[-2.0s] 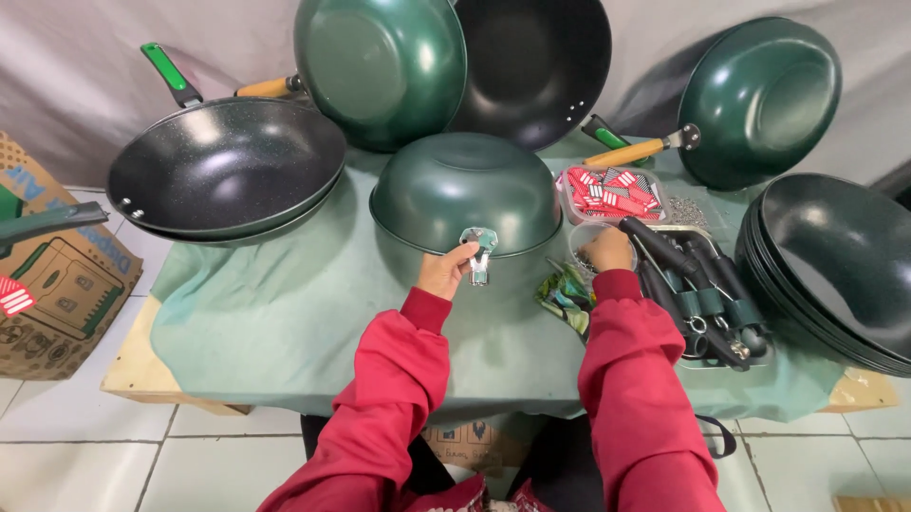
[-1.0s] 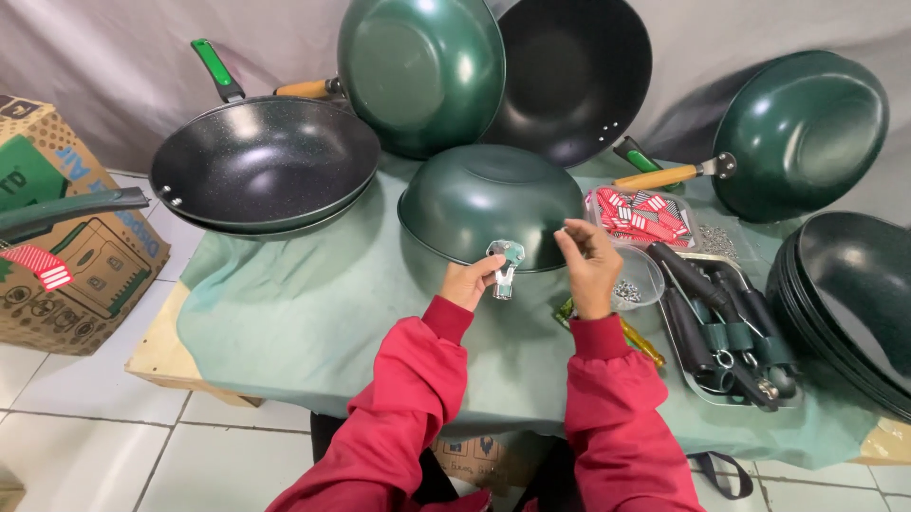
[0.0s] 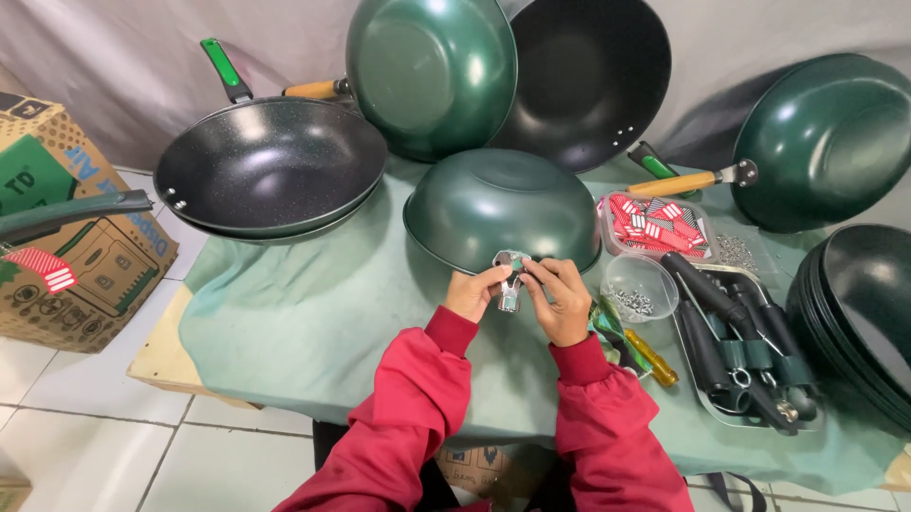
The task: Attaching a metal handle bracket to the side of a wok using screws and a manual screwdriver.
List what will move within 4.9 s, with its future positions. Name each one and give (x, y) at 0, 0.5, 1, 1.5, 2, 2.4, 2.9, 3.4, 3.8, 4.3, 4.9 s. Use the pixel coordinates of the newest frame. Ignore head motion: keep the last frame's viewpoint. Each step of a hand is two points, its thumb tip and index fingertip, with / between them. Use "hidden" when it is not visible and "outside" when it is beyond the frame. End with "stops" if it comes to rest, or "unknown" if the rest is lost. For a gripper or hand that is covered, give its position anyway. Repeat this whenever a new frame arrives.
right hand: (525, 271)/(526, 259) (525, 270)/(529, 261) (534, 268)/(530, 260) (526, 270)/(531, 261) (559, 277)/(532, 270) stops

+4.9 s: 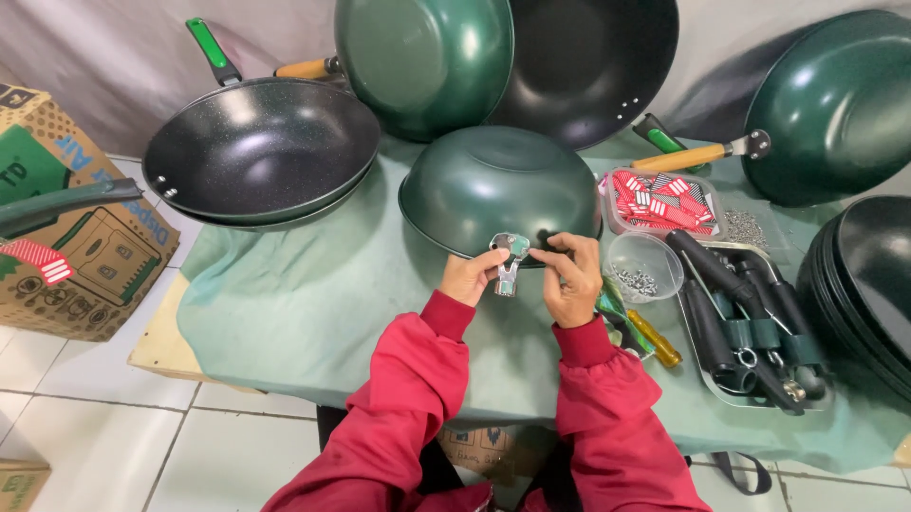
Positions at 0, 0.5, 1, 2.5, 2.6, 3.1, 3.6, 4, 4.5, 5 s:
right hand: (561, 255)/(531, 251) (531, 251)/(523, 242) (525, 250)/(527, 244) (527, 250)/(528, 245) (528, 249)/(528, 245) (526, 251)/(531, 245) (526, 251)/(535, 247) (526, 253)/(536, 249) (531, 254)/(539, 251) (532, 258)/(538, 255)

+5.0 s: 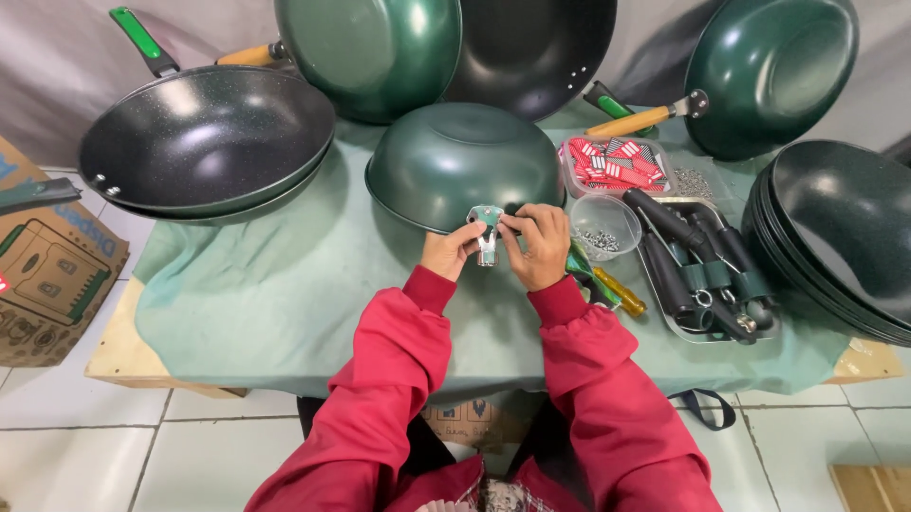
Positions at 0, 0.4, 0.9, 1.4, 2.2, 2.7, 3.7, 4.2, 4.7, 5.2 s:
right hand: (500, 222)/(505, 219) (535, 212)/(537, 209) (595, 233)/(597, 231) (601, 217)/(602, 215) (483, 205)/(483, 198) (484, 216)/(482, 205) (601, 221)/(604, 219) (617, 222)/(616, 226) (609, 209)/(614, 209) (483, 204)/(483, 201)

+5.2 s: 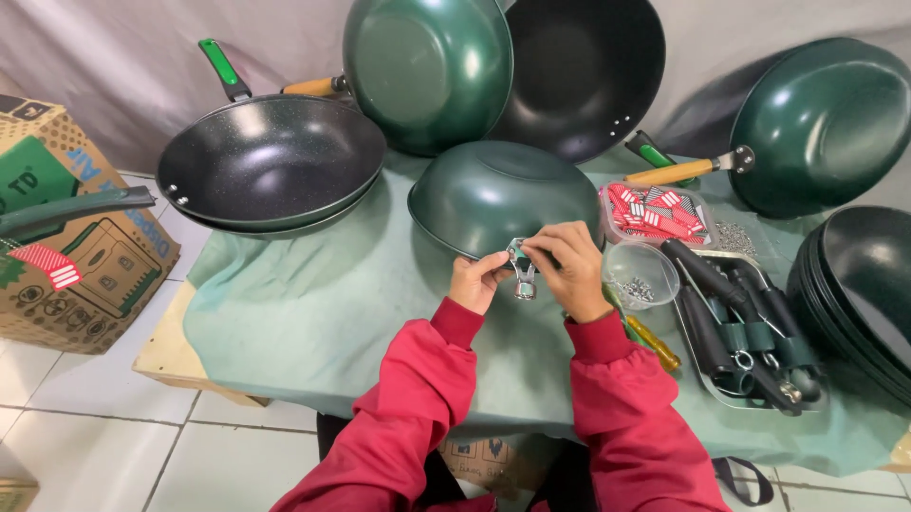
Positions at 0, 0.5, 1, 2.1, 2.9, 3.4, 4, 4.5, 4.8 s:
right hand: (525, 243)/(525, 240) (508, 250)/(508, 245) (509, 248)/(507, 244) (505, 248)/(503, 246) (527, 239)/(503, 246) (510, 245)/(499, 246) (498, 249)/(497, 247) stops

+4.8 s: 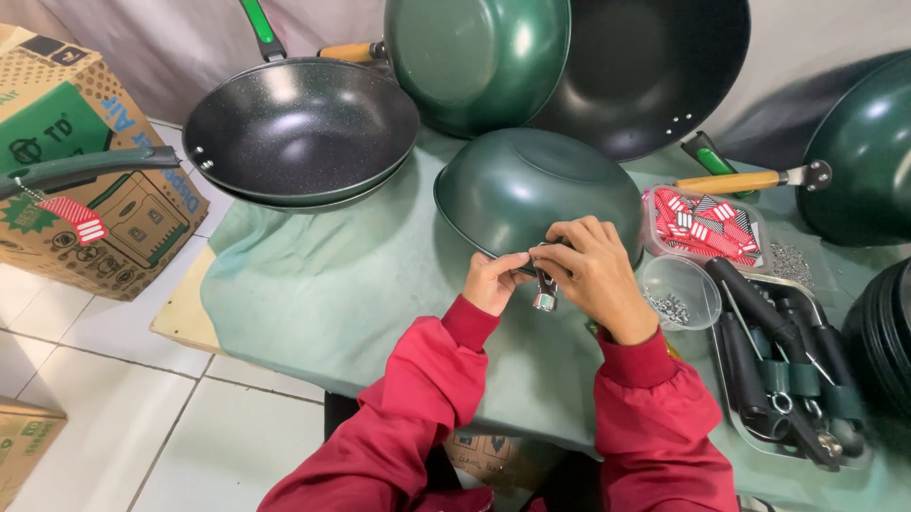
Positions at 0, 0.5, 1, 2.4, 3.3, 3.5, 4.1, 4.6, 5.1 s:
right hand: (538, 256)/(538, 253) (561, 252)/(545, 257) (570, 252)/(544, 255) (571, 249)/(546, 256) (567, 251)/(542, 257) (569, 248)/(544, 254) (563, 250)/(546, 257) (540, 258)/(542, 253) (539, 258)/(540, 253)

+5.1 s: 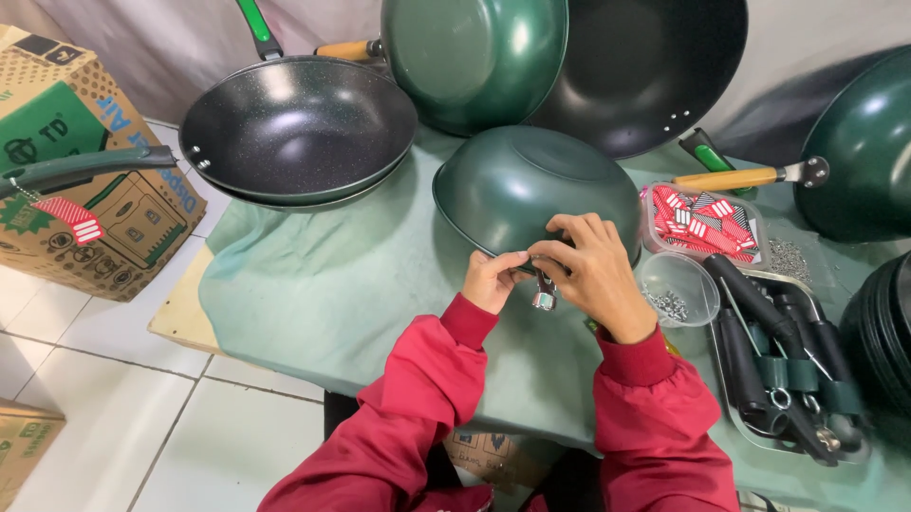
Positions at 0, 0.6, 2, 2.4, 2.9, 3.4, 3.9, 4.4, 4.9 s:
dark green wok with black interior: (535, 195) (535, 194) (535, 195) (535, 196) (539, 198) (551, 203) (560, 219) (605, 231) (548, 206)
metal handle bracket: (544, 284) (544, 285) (543, 284) (546, 274) (554, 268) (568, 271) (552, 287) (569, 273) (419, 166)
left hand: (524, 258)/(525, 250) (524, 258)/(525, 251) (523, 259)/(523, 246) (526, 260)/(525, 245) (530, 256)/(529, 242) (544, 258)/(543, 251) (505, 293)/(477, 239) (495, 254)/(542, 228) (441, 220)/(431, 200)
right hand: (538, 257)/(539, 252) (536, 255)/(539, 253) (538, 255)/(539, 252) (556, 251)/(560, 250) (600, 267)/(602, 277) (610, 268)/(594, 288) (595, 281)/(583, 300) (650, 274)/(605, 276) (533, 317)/(557, 282)

